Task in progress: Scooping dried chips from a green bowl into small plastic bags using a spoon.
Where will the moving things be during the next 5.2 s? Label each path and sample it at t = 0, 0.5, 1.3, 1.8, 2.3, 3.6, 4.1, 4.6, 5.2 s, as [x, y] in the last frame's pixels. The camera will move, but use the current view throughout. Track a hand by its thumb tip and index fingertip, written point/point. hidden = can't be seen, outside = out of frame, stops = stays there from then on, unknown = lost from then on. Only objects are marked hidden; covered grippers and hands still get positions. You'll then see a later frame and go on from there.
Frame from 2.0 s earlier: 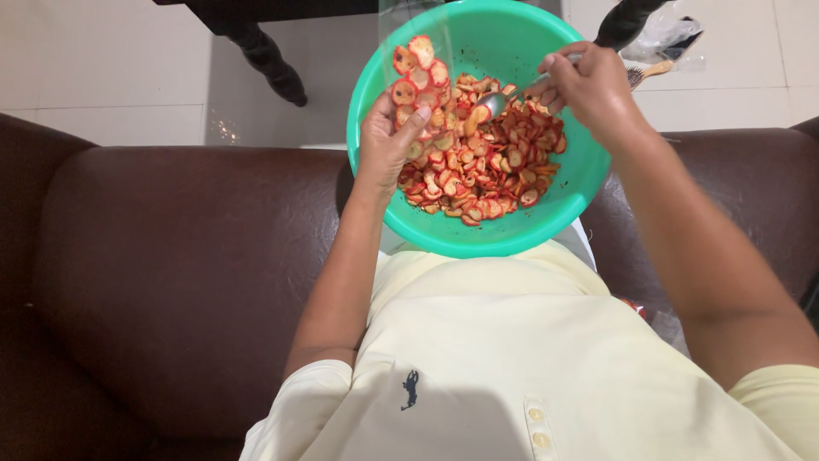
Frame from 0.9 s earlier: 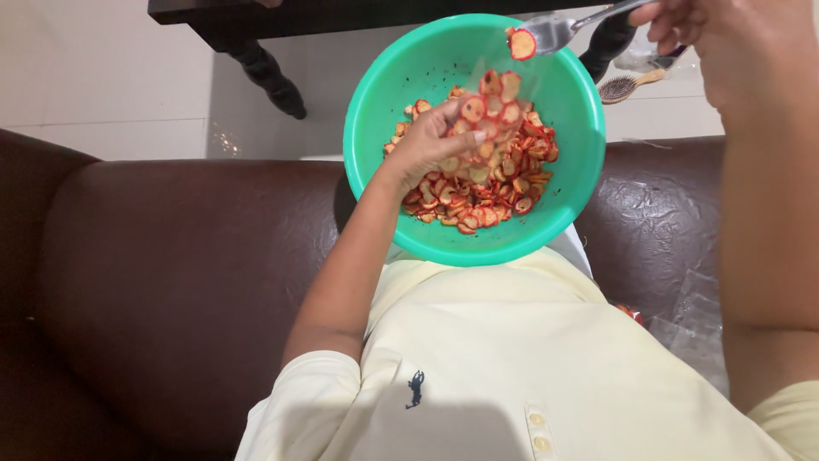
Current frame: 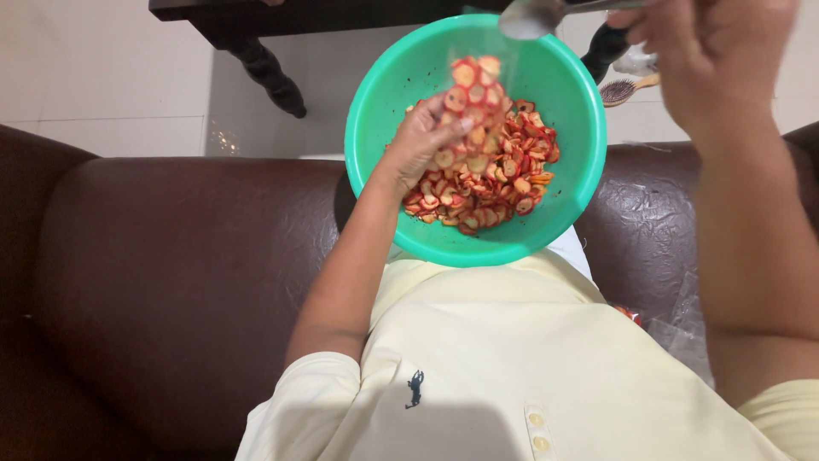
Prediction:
metal spoon: [576, 8] [517, 177] [509, 229] stops
small clear bag of chips: [471, 109] [429, 86] [466, 51] [479, 71] [473, 97] [467, 108] [466, 109] [477, 122] [468, 111]
left hand: [475, 125]/[476, 98] [426, 90]/[416, 62] [462, 59]/[457, 29] [483, 74]/[476, 44] [456, 56]/[461, 41] [448, 58]/[453, 47] [448, 63]/[453, 47] [469, 70]/[475, 64] [449, 62]/[455, 54]
right hand: outside/[626, 16] [536, 179]/[531, 175] [524, 199]/[520, 151] [493, 37]/[484, 28] [480, 68]/[480, 47] [495, 63]/[488, 59] [509, 54]/[505, 32] [517, 36]/[500, 47] [506, 65]/[497, 51]

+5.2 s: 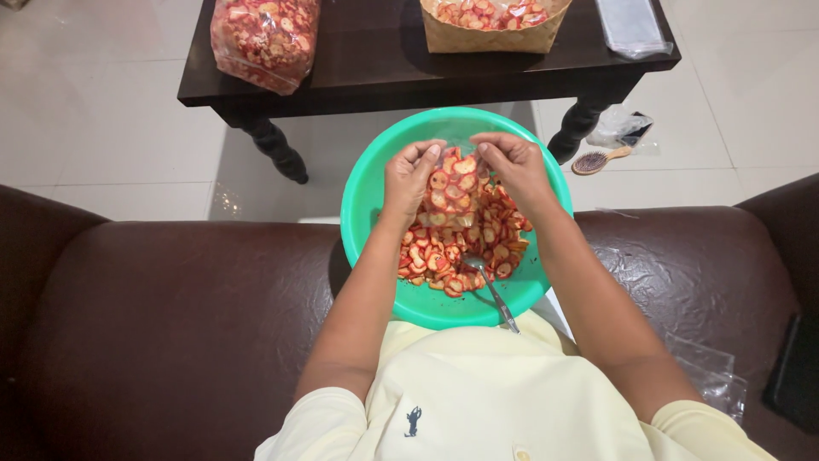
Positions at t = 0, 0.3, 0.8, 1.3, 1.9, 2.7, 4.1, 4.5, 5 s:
small clear bag of chips: [452, 184] [451, 186] [449, 186] [455, 188] [460, 192] [461, 180] [459, 166] stops
left hand: [434, 144]/[439, 138] [433, 145]/[438, 138] [434, 145]/[438, 140] [434, 149]/[439, 140] [434, 150]/[436, 142] [450, 157]/[437, 144] [430, 143]/[438, 145] [462, 150]/[452, 138] [458, 151]/[451, 143]
right hand: [482, 147]/[474, 137] [476, 150]/[467, 145] [464, 160]/[464, 142] [481, 148]/[475, 143] [482, 150]/[480, 145] [491, 137]/[490, 135] [481, 142]/[487, 147] [479, 141]/[485, 145] [470, 147]/[480, 138]

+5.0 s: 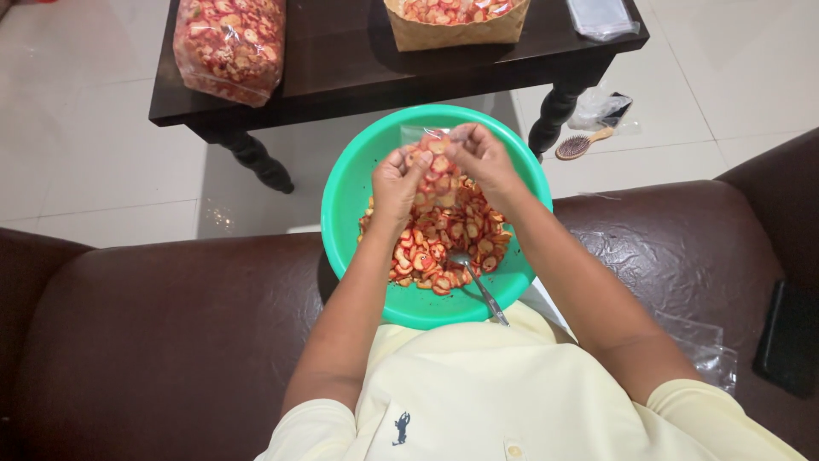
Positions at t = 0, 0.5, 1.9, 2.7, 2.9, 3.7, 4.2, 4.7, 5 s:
small clear bag of chips: [434, 168] [433, 168] [433, 178] [431, 142] [425, 152] [437, 157] [443, 167] [437, 154] [428, 149]
left hand: [432, 150]/[425, 142] [429, 150]/[423, 144] [415, 144]/[419, 147] [445, 164]/[422, 134] [426, 152]/[416, 134] [444, 162]/[431, 140] [451, 174]/[437, 150] [441, 165]/[428, 141] [434, 163]/[418, 136]
right hand: [443, 146]/[452, 135] [442, 145]/[442, 144] [441, 146]/[444, 150] [442, 153]/[438, 145] [450, 148]/[437, 136] [447, 141]/[445, 140] [447, 143]/[455, 145] [446, 143]/[446, 136] [434, 166]/[441, 140]

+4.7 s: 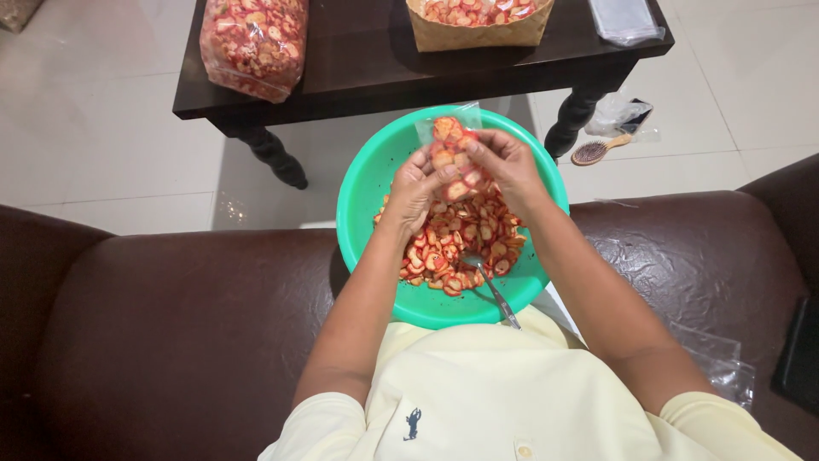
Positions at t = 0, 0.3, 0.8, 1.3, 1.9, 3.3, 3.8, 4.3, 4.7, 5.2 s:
small clear bag of chips: [454, 154] [446, 148] [440, 147] [459, 162] [461, 167] [460, 170] [452, 164] [448, 153] [454, 156] [453, 158]
left hand: [458, 165]/[445, 140] [451, 162]/[436, 135] [445, 161]/[428, 132] [461, 175]/[448, 145] [465, 175]/[455, 150] [459, 159]/[452, 147] [453, 154]/[446, 143] [447, 156]/[430, 134] [452, 160]/[435, 139] [423, 146]/[424, 149]
right hand: [464, 142]/[465, 135] [451, 166]/[459, 140] [462, 152]/[464, 134] [458, 153]/[465, 139] [472, 135]/[471, 138] [482, 128]/[478, 129] [456, 151]/[461, 141] [454, 159]/[458, 148] [475, 141]/[474, 139] [473, 141]/[473, 140]

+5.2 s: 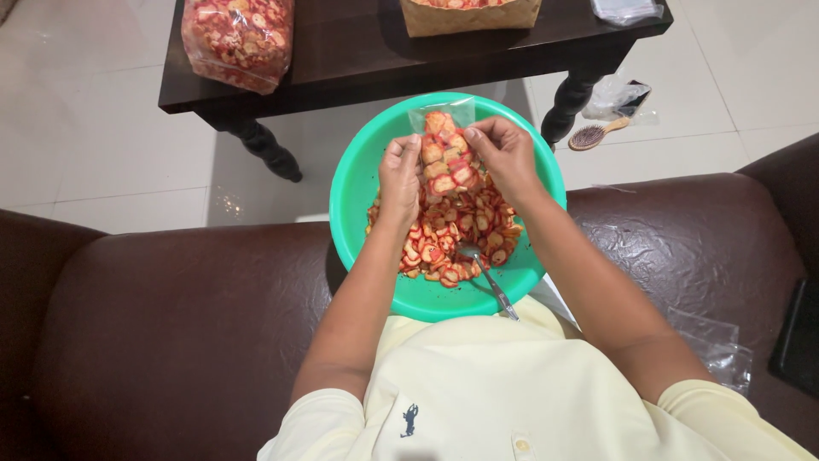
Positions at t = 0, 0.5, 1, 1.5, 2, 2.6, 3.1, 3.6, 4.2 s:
small clear bag of chips: [447, 149] [448, 143] [470, 58] outside outside outside outside stops
left hand: [415, 136]/[417, 139] [433, 138]/[425, 135] [428, 134]/[421, 133] [431, 128]/[429, 128] [436, 129]/[435, 127] [444, 136]/[440, 132] [446, 134]/[443, 132] [441, 142]/[436, 137] [442, 156]/[445, 163]
right hand: [466, 130]/[467, 129] [456, 135]/[462, 119] [478, 39]/[484, 32] outside outside outside outside outside [678, 294]/[700, 246]

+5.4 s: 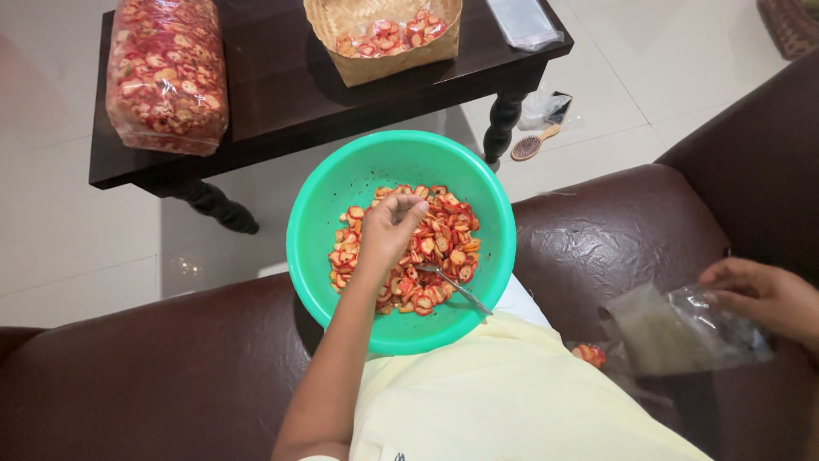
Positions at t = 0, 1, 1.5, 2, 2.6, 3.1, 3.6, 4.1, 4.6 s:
empty clear plastic bag: [697, 327] [714, 307] [744, 305] [730, 300] [750, 282] [538, 210] [431, 203] [431, 199] [419, 188]
empty clear plastic bag: [678, 330] [695, 312] [710, 319] [681, 304] [676, 289] stops
empty clear plastic bag: [665, 336] [680, 338] [718, 382] [711, 404] stops
left hand: [424, 205]/[423, 202] [432, 216]/[430, 213] [432, 218]/[431, 215] [430, 221]/[429, 216] [429, 220]/[428, 217] [419, 198]/[439, 190] [393, 205]/[388, 192] [399, 202]/[383, 190] [366, 191]/[364, 177]
right hand: [709, 300]/[700, 289] [725, 276]/[716, 262] [737, 273]/[724, 251] [719, 274]/[709, 258] [742, 236]/[726, 228] [567, 181]/[572, 160] [491, 180]/[493, 153] [498, 185]/[502, 154] [498, 185]/[500, 153]

